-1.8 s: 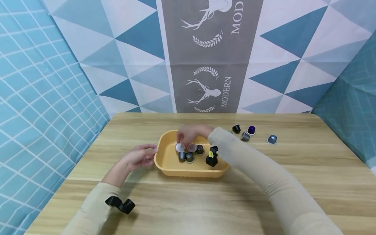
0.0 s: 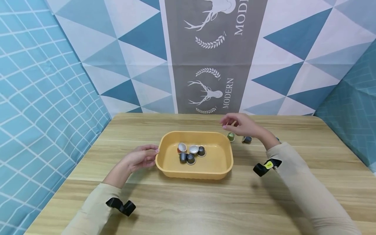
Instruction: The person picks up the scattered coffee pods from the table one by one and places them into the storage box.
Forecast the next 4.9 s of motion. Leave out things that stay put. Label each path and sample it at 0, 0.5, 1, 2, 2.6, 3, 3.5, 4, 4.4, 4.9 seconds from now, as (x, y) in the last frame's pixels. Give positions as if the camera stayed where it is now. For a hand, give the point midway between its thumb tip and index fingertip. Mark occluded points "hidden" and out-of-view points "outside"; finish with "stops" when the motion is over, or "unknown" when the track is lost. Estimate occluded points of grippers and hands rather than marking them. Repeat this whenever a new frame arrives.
dark gray coffee pod: (247, 140) (247, 140) (247, 140) (247, 137) (247, 138) (245, 138) (243, 138) (244, 137) (243, 137) (239, 134)
right hand: (219, 126) (231, 130) (239, 134) (242, 139) (241, 142) (241, 142) (238, 140) (239, 141) (238, 141) (234, 139)

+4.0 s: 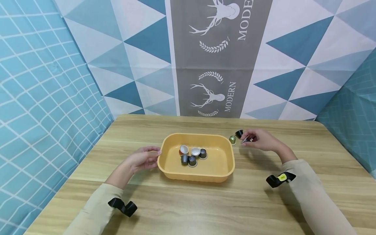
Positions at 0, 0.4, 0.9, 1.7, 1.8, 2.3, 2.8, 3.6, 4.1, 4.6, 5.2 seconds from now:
dark gray coffee pod: (246, 140) (245, 140) (241, 136) (226, 133) (224, 133) (214, 134) (208, 143) (204, 155) (205, 162) (206, 162) (204, 166)
right hand: (241, 144) (240, 143) (236, 141) (221, 137) (218, 137) (210, 139) (203, 148) (198, 157) (198, 164) stops

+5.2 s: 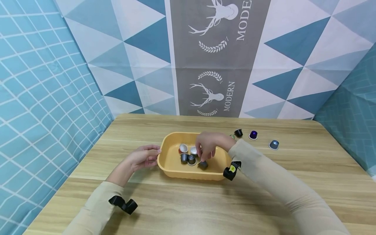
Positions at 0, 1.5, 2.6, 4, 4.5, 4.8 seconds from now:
right hand: (199, 161) (219, 134) (227, 135) (228, 141) stops

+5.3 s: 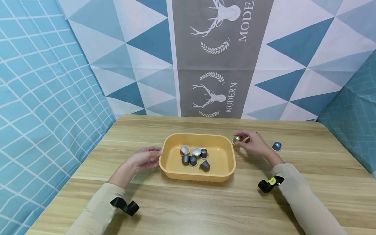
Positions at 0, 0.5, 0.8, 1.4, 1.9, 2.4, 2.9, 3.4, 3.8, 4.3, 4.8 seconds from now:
green coffee pod: (236, 140) (238, 136) (236, 135) (230, 135) (222, 137) (217, 140) (213, 141) (209, 147) (210, 154) (210, 158) (211, 159)
right hand: (233, 140) (233, 136) (232, 135) (226, 136) (218, 139) (213, 142) (210, 144) (207, 150) (208, 156) (209, 158) (208, 155)

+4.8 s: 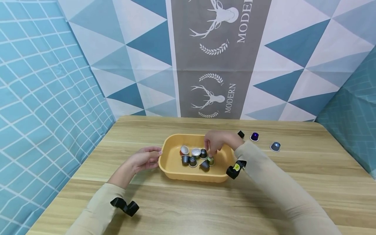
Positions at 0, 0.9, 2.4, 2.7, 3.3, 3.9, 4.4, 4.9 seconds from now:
right hand: (207, 155) (221, 140) (263, 140) (267, 141) (270, 144) (271, 146) (270, 146) (269, 148)

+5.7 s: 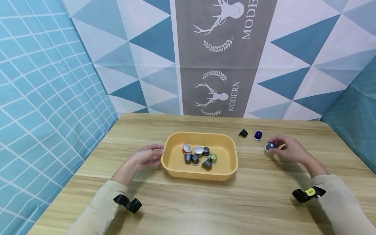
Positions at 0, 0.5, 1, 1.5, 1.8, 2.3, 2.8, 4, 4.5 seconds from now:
light blue coffee pod: (271, 147) (266, 148) (261, 149) (257, 148) (255, 147) (249, 146) (238, 145) (213, 143) (209, 148)
right hand: (268, 147) (263, 149) (258, 148) (254, 148) (251, 148) (244, 147) (232, 147) (208, 146) (205, 149)

